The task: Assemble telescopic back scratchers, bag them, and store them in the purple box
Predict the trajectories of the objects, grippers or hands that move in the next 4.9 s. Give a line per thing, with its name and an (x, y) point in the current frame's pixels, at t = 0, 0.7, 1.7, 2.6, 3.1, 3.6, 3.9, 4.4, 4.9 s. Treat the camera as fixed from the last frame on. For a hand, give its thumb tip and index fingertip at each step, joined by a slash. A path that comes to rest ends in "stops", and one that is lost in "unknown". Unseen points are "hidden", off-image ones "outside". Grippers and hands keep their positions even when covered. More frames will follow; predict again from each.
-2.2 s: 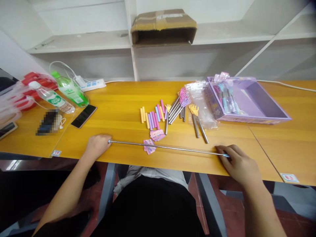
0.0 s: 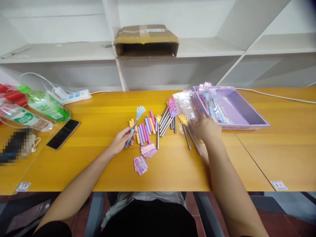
blue telescopic back scratcher: (134, 126) (138, 126) (149, 144) (170, 131) (156, 147) (154, 147) (155, 147) (141, 132) (135, 136)
clear plastic bag: hidden (189, 112) (153, 130) (121, 116) (110, 117) (111, 121) (116, 121) (102, 120) (115, 128)
left hand: (134, 133)/(136, 133) (136, 134)/(137, 136) (149, 154)/(148, 155) (136, 134)/(134, 137) (129, 130)/(126, 134) (134, 133)/(131, 135) (139, 137)/(136, 135) (121, 124)/(117, 122) (140, 140)/(139, 137)
right hand: (192, 119)/(199, 118) (189, 122)/(197, 120) (157, 141)/(155, 140) (172, 126)/(167, 129) (154, 147)/(148, 150) (152, 148)/(149, 151) (150, 148)/(150, 144) (160, 140)/(155, 138) (153, 149)/(155, 145)

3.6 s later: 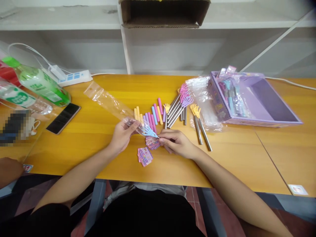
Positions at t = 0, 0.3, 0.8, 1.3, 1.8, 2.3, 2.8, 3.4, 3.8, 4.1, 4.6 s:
blue telescopic back scratcher: (161, 139) (162, 139) (147, 121) (140, 125) (136, 125) (128, 119) (131, 120) (141, 125) stops
clear plastic bag: (114, 107) (118, 107) (103, 104) (118, 115) (124, 118) (126, 118) (128, 117) (135, 118) stops
left hand: (140, 122)/(136, 124) (145, 127)/(141, 125) (125, 110)/(121, 109) (147, 130)/(145, 127) (145, 128)/(144, 127) (148, 132)/(147, 130) (146, 129)/(142, 121) (154, 143)/(154, 139) (155, 147)/(154, 143) (154, 147)/(153, 143) (156, 149)/(158, 142)
right hand: (160, 140)/(155, 142) (157, 140)/(157, 136) (169, 132)/(163, 129) (161, 142)/(162, 137) (159, 141)/(162, 138) (156, 144)/(157, 132) (159, 145)/(156, 146) (156, 143)/(158, 143) (156, 142)/(158, 141) (155, 146)/(158, 142) (154, 147)/(162, 148)

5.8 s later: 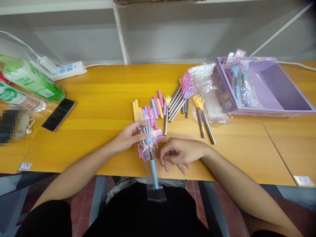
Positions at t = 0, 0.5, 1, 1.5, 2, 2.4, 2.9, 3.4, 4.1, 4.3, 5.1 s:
blue telescopic back scratcher: (152, 158) (154, 174) (154, 176) (153, 177) (152, 176) (152, 176) stops
clear plastic bag: (152, 160) (154, 174) (154, 172) (155, 170) stops
pink label card: (156, 134) (154, 134) (155, 135) (159, 133) (172, 124) (158, 132) (157, 132) (156, 137) (157, 141) stops
left hand: (149, 135)/(149, 128) (158, 162)/(160, 156) (157, 160)/(158, 158) (155, 145)/(156, 143) (151, 135)/(149, 135) (152, 133)/(148, 133) (151, 133)/(147, 132) (152, 136)/(149, 133) (151, 142)/(155, 134) (151, 143)/(157, 136) (154, 148)/(159, 139)
right hand: (162, 162)/(163, 166) (156, 137)/(157, 132) (156, 139)/(159, 134) (159, 133)/(164, 135) (175, 129)/(174, 127) (165, 137)/(159, 128) (166, 137)/(158, 126) (165, 139)/(153, 132) (162, 136)/(165, 140) stops

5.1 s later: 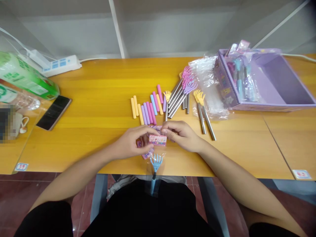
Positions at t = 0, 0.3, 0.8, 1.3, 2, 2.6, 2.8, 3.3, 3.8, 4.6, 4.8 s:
blue telescopic back scratcher: (155, 174) (156, 173) (155, 173) (155, 173) (155, 173) (155, 169) (158, 145) (245, 62) (245, 75) stops
clear plastic bag: (155, 166) (156, 165) (156, 166) (156, 168) (155, 167) (154, 167) (153, 138) (247, 55) (243, 71) (246, 73) (246, 73)
pink label card: (158, 140) (159, 140) (160, 142) (158, 145) (158, 141) (155, 132) (133, 109) (268, 4) (241, 44) stops
left hand: (153, 146)/(159, 136) (157, 153)/(162, 136) (155, 153)/(159, 126) (156, 153)/(157, 143) (156, 145)/(152, 148) (154, 152)/(157, 136) (143, 126)/(138, 115) (143, 124)/(141, 117) (143, 123)/(143, 120) (132, 120)/(131, 120) (130, 117)/(129, 117)
right hand: (162, 131)/(164, 137) (162, 129)/(162, 134) (165, 129)/(166, 135) (165, 142)/(166, 145) (157, 147)/(165, 150) (164, 158)/(162, 151) (160, 159)/(160, 150) (232, 77)/(238, 65) (239, 81)/(247, 71) (204, 95)/(199, 96) (206, 97)/(205, 100)

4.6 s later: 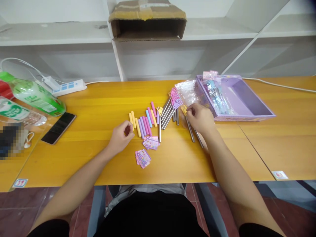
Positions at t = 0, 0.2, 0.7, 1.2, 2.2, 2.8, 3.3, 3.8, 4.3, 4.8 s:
yellow handle sleeve: (131, 120) (131, 120) (130, 121) (128, 113) (145, 125) (143, 126) (140, 124) stops
yellow-claw telescopic back scratcher: (196, 132) (196, 132) (195, 128) (197, 115) (182, 114) (182, 113) (179, 113) stops
left hand: (131, 132)/(131, 132) (130, 130)/(129, 130) (129, 128)/(129, 124) (124, 119)/(126, 118) (136, 127)/(134, 127) (138, 129)/(134, 129) (135, 127)/(131, 126) (137, 128)/(131, 127) (134, 127)/(130, 128) (136, 129)/(132, 129)
right hand: (190, 110)/(186, 111) (192, 112)/(192, 114) (189, 117)/(192, 119) (195, 107)/(197, 112) (196, 105)/(192, 109) (198, 106)/(193, 110) (193, 107)/(188, 110) (195, 109)/(186, 111) stops

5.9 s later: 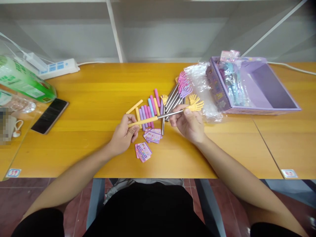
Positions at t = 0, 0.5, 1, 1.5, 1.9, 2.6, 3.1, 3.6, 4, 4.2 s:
yellow handle sleeve: (143, 122) (144, 123) (144, 124) (145, 125) (141, 121) (130, 151) (115, 151) (81, 150) (85, 151) (87, 152)
yellow-claw telescopic back scratcher: (181, 111) (178, 114) (178, 115) (176, 114) (166, 112) (158, 151) (163, 151) (169, 148) (172, 153) (172, 155)
left hand: (139, 124)/(135, 125) (139, 125)/(136, 126) (140, 126)/(136, 126) (142, 128)/(141, 124) (138, 123)/(137, 126) (145, 154)/(139, 150) (120, 149)/(121, 149) (90, 147)/(90, 148) (90, 146)/(87, 149) (94, 146)/(88, 151)
right hand: (187, 109)/(174, 112) (182, 113)/(170, 116) (180, 114)/(168, 118) (180, 113)/(167, 114) (173, 110)/(170, 100) (165, 153)/(162, 149) (193, 154)/(184, 149) (236, 151)/(228, 145) (242, 156)/(238, 149) (243, 159)/(237, 151)

